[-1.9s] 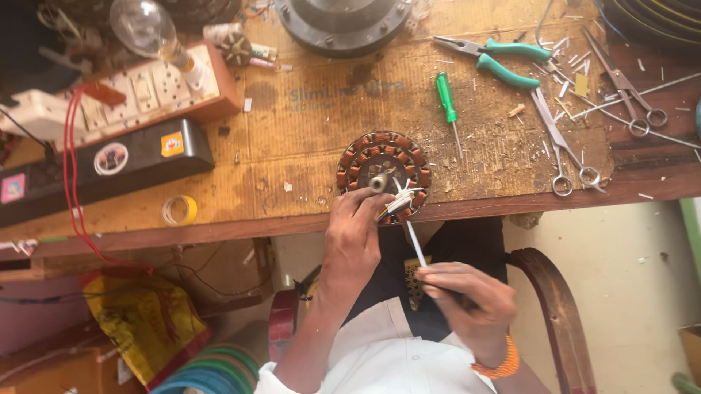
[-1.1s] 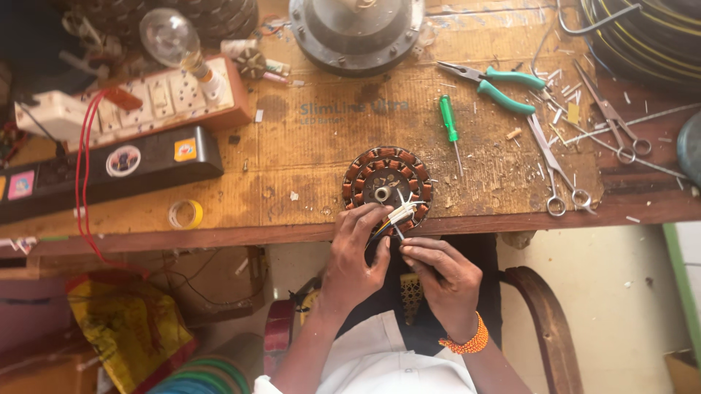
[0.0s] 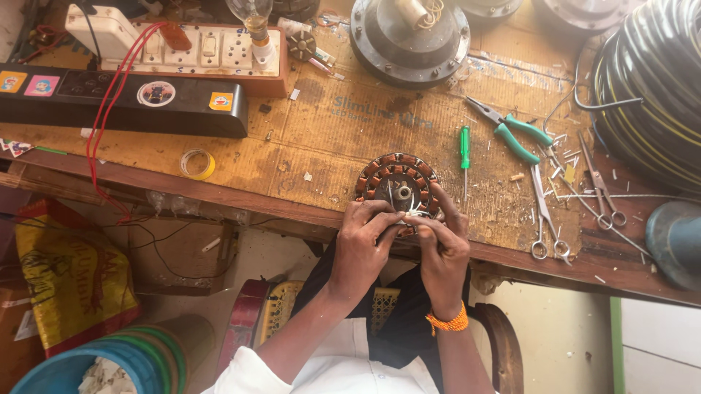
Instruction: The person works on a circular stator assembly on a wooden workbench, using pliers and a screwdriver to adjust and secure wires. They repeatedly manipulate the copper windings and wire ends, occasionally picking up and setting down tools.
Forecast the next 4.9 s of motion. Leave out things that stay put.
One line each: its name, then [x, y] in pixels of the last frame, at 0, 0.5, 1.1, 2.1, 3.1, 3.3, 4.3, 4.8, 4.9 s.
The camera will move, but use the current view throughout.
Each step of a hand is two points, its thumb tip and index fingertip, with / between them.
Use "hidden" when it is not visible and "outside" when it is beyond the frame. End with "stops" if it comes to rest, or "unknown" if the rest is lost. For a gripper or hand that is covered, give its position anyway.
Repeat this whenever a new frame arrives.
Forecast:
round stator with copper windings: [398, 192] [407, 195] [410, 196] [410, 194] [410, 196] [408, 195] [412, 191] [403, 189] [405, 189]
left hand: [403, 228]/[402, 214] [393, 229]/[401, 216] [396, 231]/[407, 221] [396, 229]/[393, 223] [392, 230]/[396, 223] [390, 228]/[394, 222] [392, 227]/[389, 214] stops
right hand: [418, 225]/[411, 213] [450, 196]/[448, 178] [426, 190]/[400, 182] [461, 196]/[446, 203] [416, 236]/[403, 221] [420, 227]/[408, 209] [413, 239]/[403, 219] [396, 239]/[389, 226] [394, 235]/[395, 223]

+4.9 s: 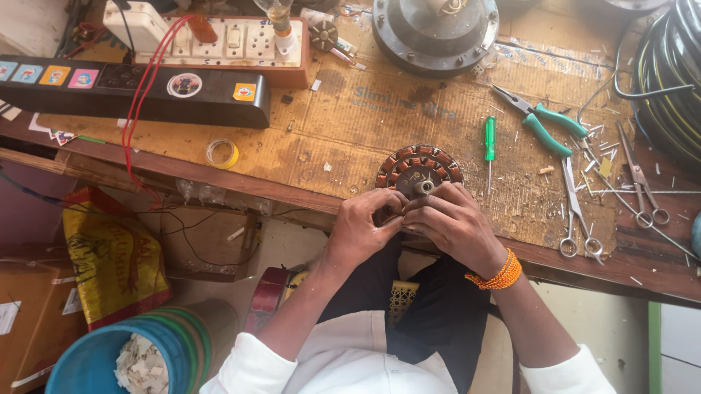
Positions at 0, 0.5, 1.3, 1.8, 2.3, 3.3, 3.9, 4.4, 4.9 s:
round stator with copper windings: [419, 184] [412, 183] [416, 182] [426, 179] [431, 186] [440, 182] stops
left hand: [407, 218]/[399, 211] [410, 217]/[397, 178] [406, 202]/[398, 180] [409, 205]/[413, 193] [419, 212]/[419, 200] [413, 217]/[418, 199] [416, 217]/[419, 197] [430, 213]/[439, 190] [424, 204]/[427, 204]
right hand: [408, 230]/[409, 218] [415, 196]/[418, 200] [420, 197]/[429, 190] [422, 207]/[426, 195] [425, 206]/[434, 197] [436, 207]/[442, 195] [433, 210]/[437, 201] [439, 205]/[444, 199] [444, 195]/[445, 191]

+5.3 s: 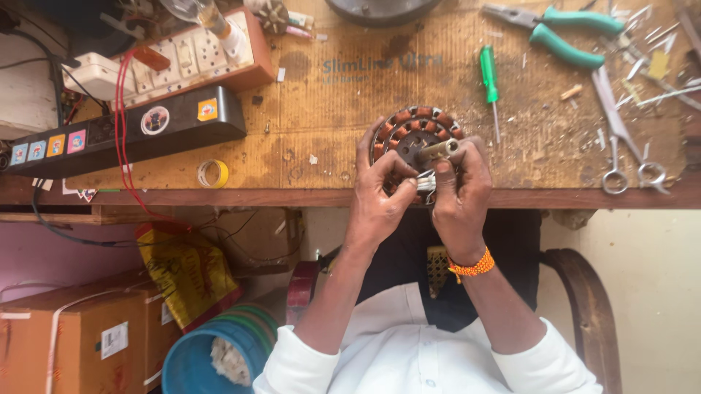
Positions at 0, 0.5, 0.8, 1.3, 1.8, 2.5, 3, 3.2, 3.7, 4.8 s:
round stator with copper windings: [417, 150] [421, 155] [422, 154] [422, 164] [420, 167] [417, 157] [410, 148] [421, 151] [418, 155] [423, 160]
thin white cable tie: hidden hidden hidden [433, 173] [425, 181] [416, 178] [417, 174] [418, 173] [419, 170] [416, 154]
dark steel scissors: [693, 35] [693, 35] [693, 35] [693, 35] [693, 35] [693, 35] [693, 35] [693, 35] [693, 35] outside
left hand: [408, 182]/[408, 182] [418, 184]/[407, 183] [415, 182]/[408, 182] [420, 187]/[405, 157] [420, 197]/[416, 171] [424, 183]/[415, 175] [416, 178]/[406, 168] [424, 179]/[414, 165] [409, 183]/[411, 176] [417, 175]/[387, 128]
right hand: [438, 158]/[438, 167] [421, 180]/[432, 171] [434, 168]/[433, 170] [456, 176]/[453, 165] [435, 191]/[440, 176] [435, 163]/[433, 166] [442, 145]/[435, 145] [470, 155]/[461, 163] [495, 176]/[492, 175] outside

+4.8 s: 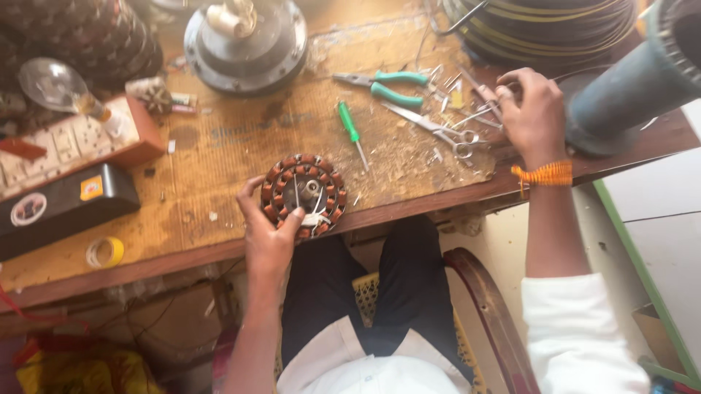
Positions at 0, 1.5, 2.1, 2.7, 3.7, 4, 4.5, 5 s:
thin white cable tie: [297, 192] [311, 197] [311, 197] [311, 197] [311, 197] hidden hidden hidden
dark steel scissors: [487, 95] [324, 273] [323, 269] [342, 260] [326, 272] [327, 281] [326, 272] [327, 272]
left hand: [303, 209]/[264, 176] [292, 208]/[298, 205] [301, 221]/[297, 218] [273, 225]/[276, 223] [312, 233]/[309, 224] [334, 224]/[331, 213] [302, 238]/[304, 232] [296, 231]/[297, 227]
right hand: [496, 91]/[500, 81] [333, 292]/[312, 269] [331, 284]/[315, 263] [345, 274]/[328, 254] [333, 289]/[316, 267] [334, 288]/[318, 267] [334, 289]/[317, 265] [334, 282]/[317, 265]

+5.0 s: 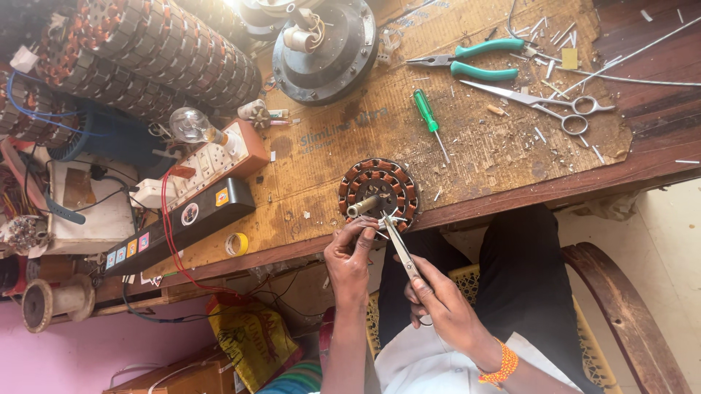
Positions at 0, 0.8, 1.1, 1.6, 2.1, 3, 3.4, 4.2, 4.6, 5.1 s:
dark steel scissors: [410, 267] [414, 265] [407, 268] [415, 268] [420, 265] [436, 263] [585, 226] [520, 84] stops
left hand: [376, 228]/[377, 223] [402, 234]/[400, 224] [386, 228]/[384, 220] [379, 226]/[377, 223] [382, 229]/[380, 227] [358, 236]/[348, 230] [254, 106]/[195, 64] [384, 221]/[346, 169] [383, 217]/[346, 168] [378, 218]/[339, 183]
right hand: [414, 280]/[400, 259] [414, 281]/[407, 255] [411, 283]/[403, 259] [417, 283]/[407, 256] [420, 280]/[409, 252] [437, 276]/[423, 254] [561, 236]/[556, 209] [403, 215]/[409, 153] [395, 211]/[407, 148] [542, 78]/[530, 86]

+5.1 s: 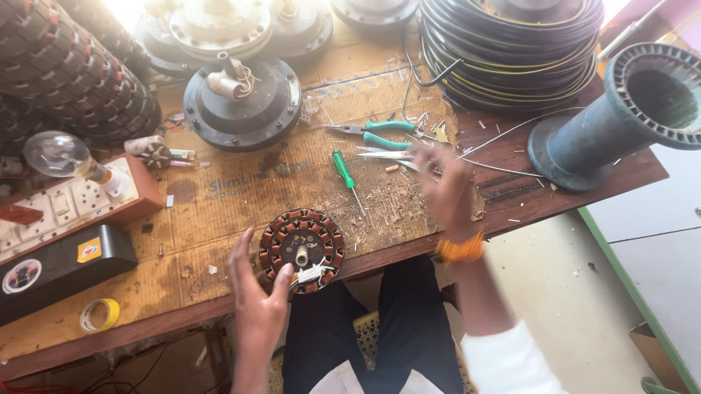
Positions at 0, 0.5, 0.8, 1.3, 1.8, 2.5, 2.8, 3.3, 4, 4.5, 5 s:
short bent grey wire: [404, 112] [404, 112] [392, 113] [423, 80] [407, 230] [395, 275] [393, 293] [384, 296] [353, 329] [363, 331] [367, 330]
left hand: [286, 269]/[245, 233] [286, 359]/[287, 346] [294, 375]/[309, 348] [332, 377]/[344, 354] [401, 288]/[382, 246] [364, 279]/[364, 270] [333, 281]/[335, 280] [361, 306]/[358, 287] [347, 322]/[346, 321] [351, 324]/[353, 317] [331, 313]/[331, 314]
right hand: [419, 155]/[410, 159] [421, 120]/[399, 105] [410, 131]/[398, 126] [430, 99]/[417, 78] [431, 228]/[426, 217] [390, 266]/[388, 256] [388, 271]/[387, 272] [388, 283]/[384, 283] [372, 307]/[369, 302] [378, 305]/[382, 306] [376, 303]/[375, 299]

